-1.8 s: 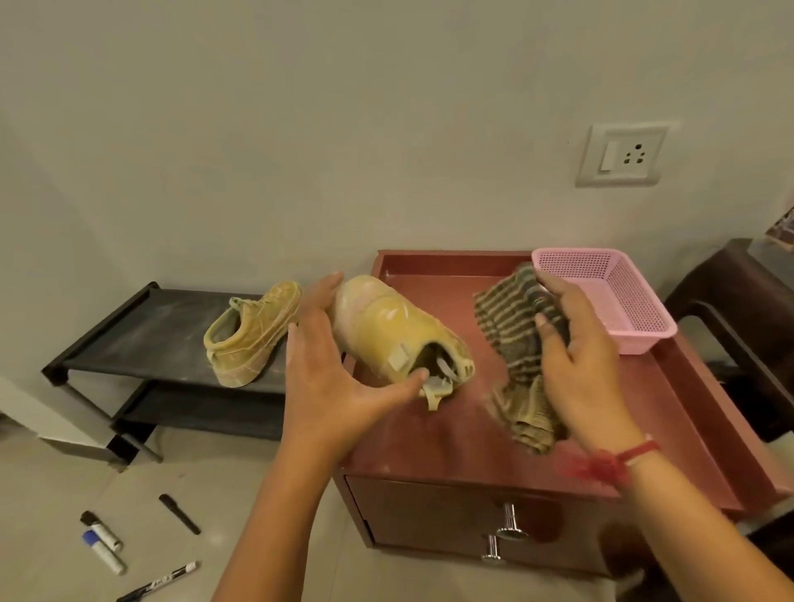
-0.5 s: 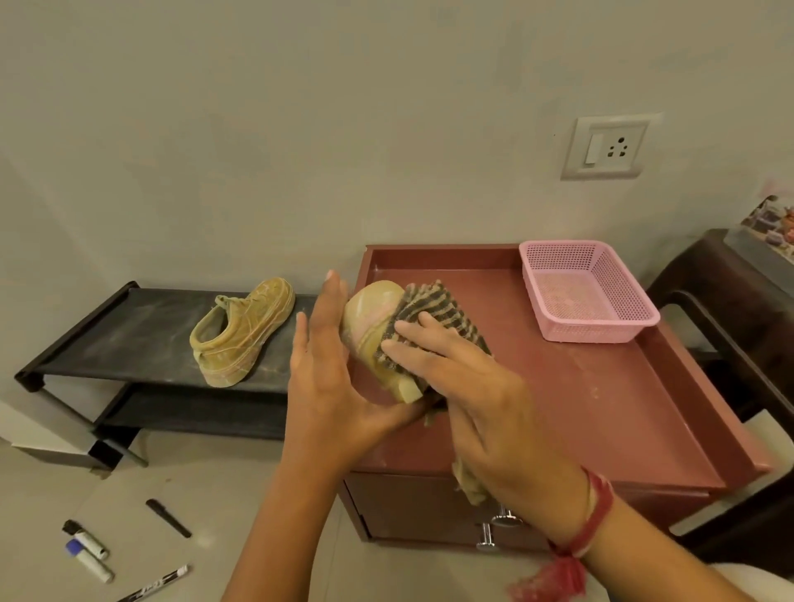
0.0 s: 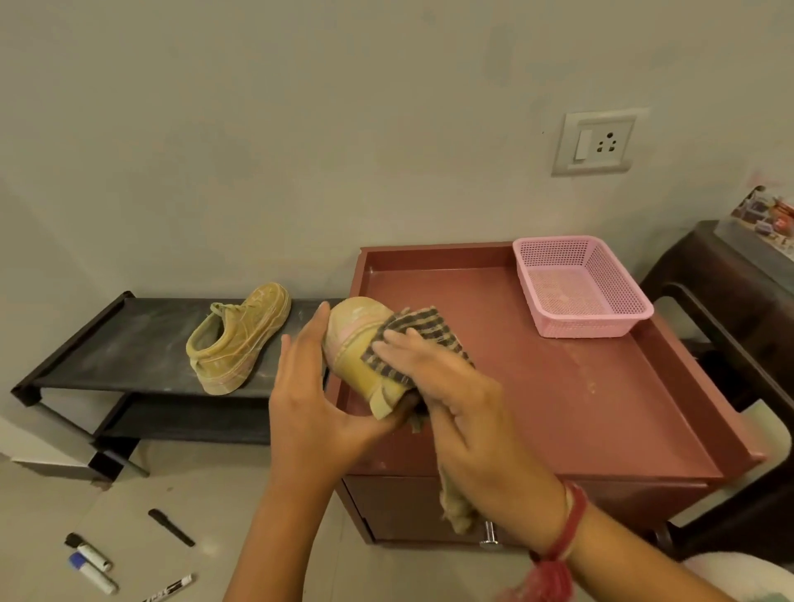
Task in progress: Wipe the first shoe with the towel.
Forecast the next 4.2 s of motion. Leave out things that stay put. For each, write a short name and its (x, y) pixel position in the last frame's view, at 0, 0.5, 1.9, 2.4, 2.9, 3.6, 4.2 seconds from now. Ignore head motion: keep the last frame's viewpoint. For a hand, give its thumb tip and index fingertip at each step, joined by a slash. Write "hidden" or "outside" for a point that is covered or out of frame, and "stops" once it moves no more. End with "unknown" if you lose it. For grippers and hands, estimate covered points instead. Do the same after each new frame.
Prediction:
yellow sneaker: (366, 350) (383, 371) (384, 375) (391, 371) (387, 372) (393, 369) (398, 374)
striped towel: (422, 341) (424, 352) (436, 356) (457, 375) (451, 397) (468, 389) (467, 382)
left hand: (419, 387)/(332, 303) (413, 412)/(344, 322) (401, 418)/(335, 332) (396, 411)/(334, 355) (410, 408)/(336, 353) (396, 393)/(335, 349) (406, 412)/(342, 351)
right hand: (430, 382)/(383, 333) (429, 380)/(391, 347) (426, 389)/(391, 357) (466, 372)/(429, 332) (460, 384)/(421, 348) (470, 380)/(435, 346) (481, 358)/(448, 324)

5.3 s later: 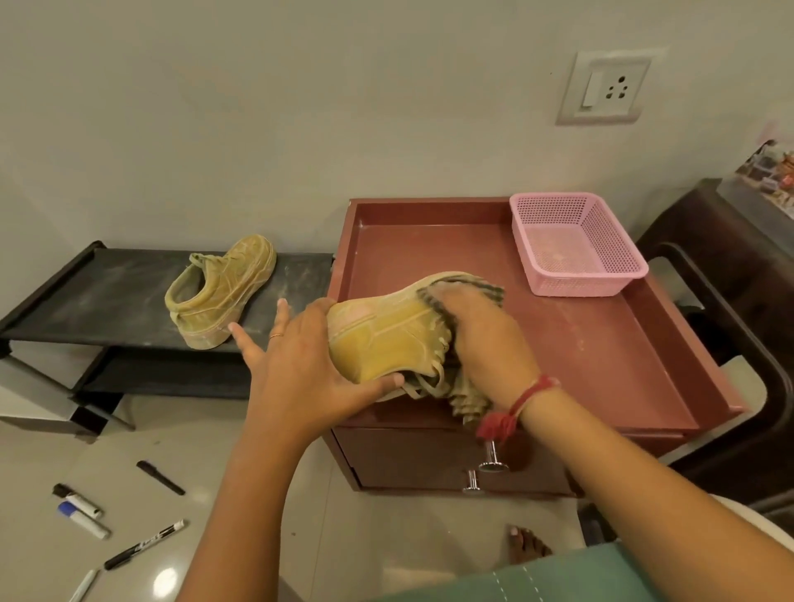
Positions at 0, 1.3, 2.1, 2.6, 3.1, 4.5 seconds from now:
striped towel: (459, 341) (466, 292) (437, 303) (435, 296) (444, 296) (503, 334)
left hand: (408, 378)/(336, 300) (376, 341)/(328, 307) (378, 345)/(330, 311) (380, 345)/(329, 309) (389, 357)/(333, 309) (386, 354)/(332, 298)
right hand: (451, 315)/(423, 287) (472, 318)/(438, 281) (465, 339)/(414, 295) (441, 335)/(410, 291) (462, 349)/(414, 303) (530, 297)/(525, 266)

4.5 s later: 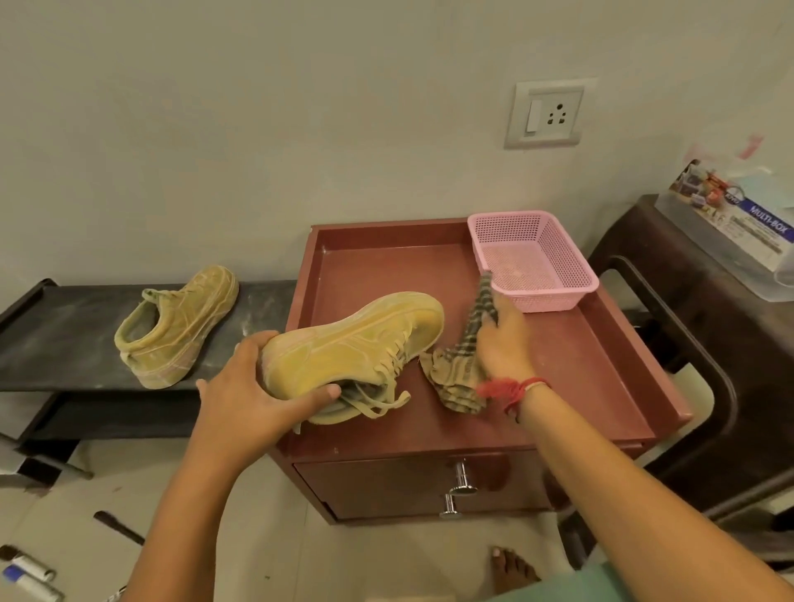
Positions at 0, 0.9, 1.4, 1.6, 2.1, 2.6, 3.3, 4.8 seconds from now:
yellow sneaker: (354, 354) (369, 312) (397, 314) (388, 329) (367, 328) (339, 340) (322, 361) (345, 376)
striped towel: (464, 354) (432, 311) (389, 244) (384, 256) (373, 275) (363, 293) (379, 337) (410, 319)
left hand: (336, 388)/(285, 331) (438, 340)/(318, 221) (466, 347)/(330, 212) (456, 343)/(302, 202) (449, 358)/(287, 214) (415, 370)/(264, 229) (371, 405)/(275, 285) (343, 430)/(291, 341)
right hand: (487, 317)/(481, 286) (444, 285)/(429, 234) (443, 278)/(387, 238) (433, 298)/(367, 264) (428, 302)/(363, 261) (407, 324)/(349, 289) (385, 326)/(340, 294) (404, 346)/(376, 316)

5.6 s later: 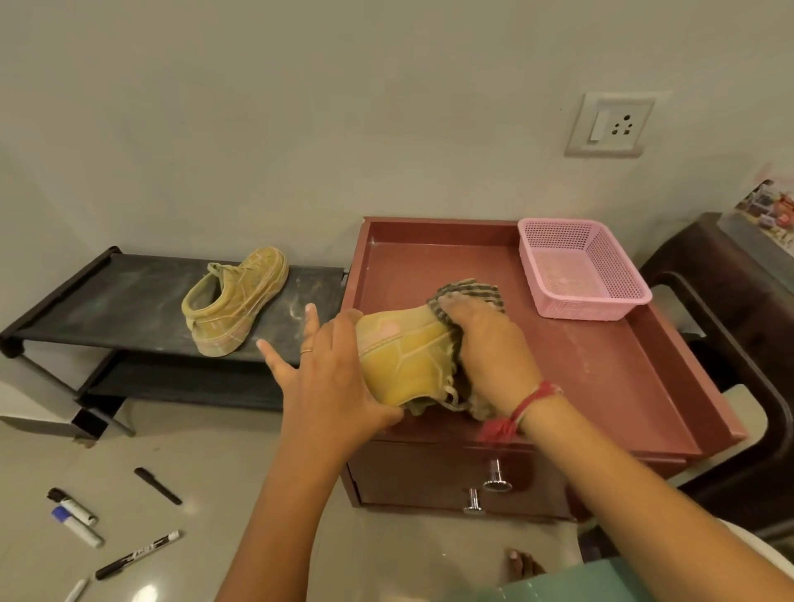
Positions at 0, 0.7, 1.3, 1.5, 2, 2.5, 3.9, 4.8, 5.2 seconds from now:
yellow sneaker: (409, 355) (401, 351) (398, 347) (401, 344) (396, 339) (404, 341) (394, 335) (394, 337) (394, 322)
striped towel: (464, 310) (471, 349) (480, 313) (512, 350) (481, 326) (501, 351) (488, 319) (484, 365) (502, 326)
left hand: (407, 405)/(365, 313) (375, 401)/(340, 312) (377, 397)/(342, 311) (375, 395)/(341, 310) (386, 388)/(347, 305) (390, 390)/(346, 296) (392, 370)/(279, 251) (381, 374)/(292, 268) (390, 356)/(346, 259)
right hand: (459, 326)/(437, 298) (487, 321)/(460, 289) (480, 328)/(453, 296) (514, 311)/(503, 285) (485, 328)/(456, 292) (508, 317)/(493, 292) (493, 316)/(473, 279) (501, 346)/(484, 327) (529, 302)/(490, 264)

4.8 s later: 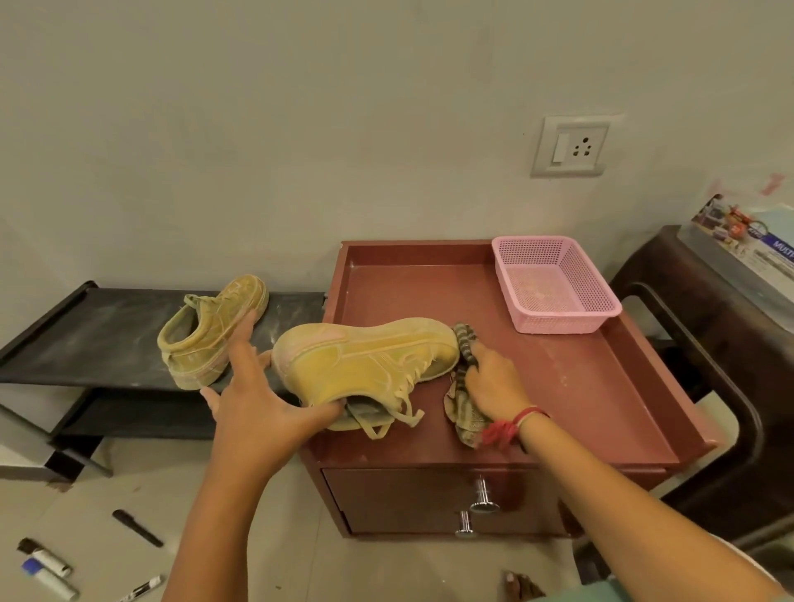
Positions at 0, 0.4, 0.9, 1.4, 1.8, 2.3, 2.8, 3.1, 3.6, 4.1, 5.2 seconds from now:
yellow sneaker: (366, 365) (365, 350) (363, 325) (376, 334) (406, 321) (382, 323) (360, 319) (349, 320) (356, 342) (354, 352) (347, 361)
striped towel: (464, 385) (473, 348) (415, 386) (460, 362) (475, 290) (424, 307) (402, 314) (404, 319) (405, 334) (424, 367) (410, 364)
left hand: (354, 404)/(262, 300) (362, 384)/(315, 290) (307, 348)/(298, 331) (374, 320)/(314, 307) (447, 384)/(374, 257) (446, 372)/(365, 258) (434, 383)/(353, 268) (416, 379)/(345, 269) (388, 393)/(324, 290) (381, 408)/(320, 290) (359, 419)/(313, 330)
right hand: (479, 365)/(463, 347) (498, 322)/(459, 287) (435, 358)/(402, 321) (487, 339)/(441, 307) (515, 296)/(464, 232) (456, 324)/(418, 302) (442, 354)/(385, 321) (435, 357)/(375, 324) (442, 361)/(388, 313) (445, 364)/(395, 316) (410, 406)/(366, 372)

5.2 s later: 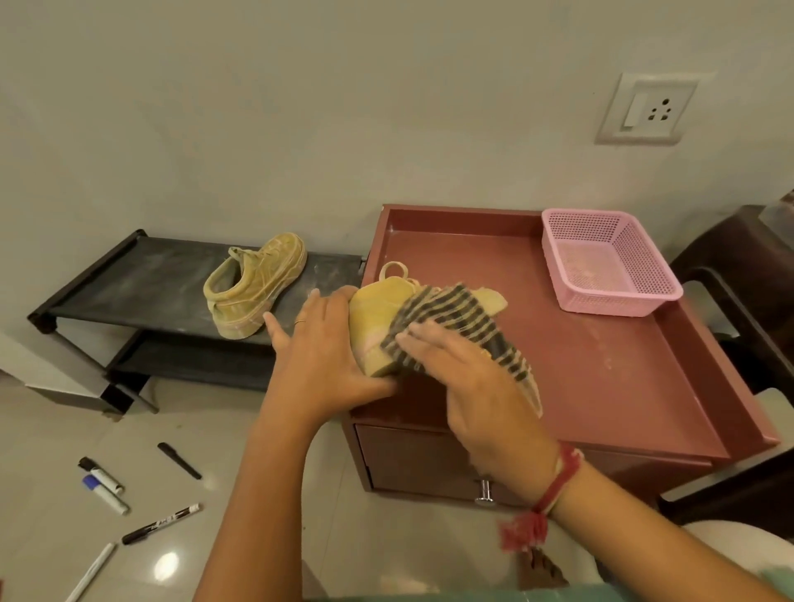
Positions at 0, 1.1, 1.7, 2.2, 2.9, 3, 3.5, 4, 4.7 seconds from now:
yellow sneaker: (391, 320) (407, 322) (401, 323) (402, 332) (390, 335) (388, 333) (382, 327) (390, 330) (392, 330)
striped towel: (457, 328) (486, 316) (489, 312) (514, 329) (484, 321) (481, 326) (482, 326) (499, 356) (500, 355)
left hand: (401, 377)/(358, 287) (404, 371)/(356, 289) (404, 372)/(354, 284) (373, 384)/(344, 294) (370, 389)/(346, 296) (367, 385)/(345, 291) (357, 380)/(338, 285) (356, 384)/(340, 281) (357, 379)/(334, 279)
right hand: (454, 370)/(410, 333) (501, 350)/(458, 305) (479, 354)/(433, 306) (519, 318)/(485, 273) (487, 359)/(446, 319) (496, 351)/(457, 310) (496, 356)/(459, 310) (511, 336)/(479, 300) (512, 335)/(479, 297)

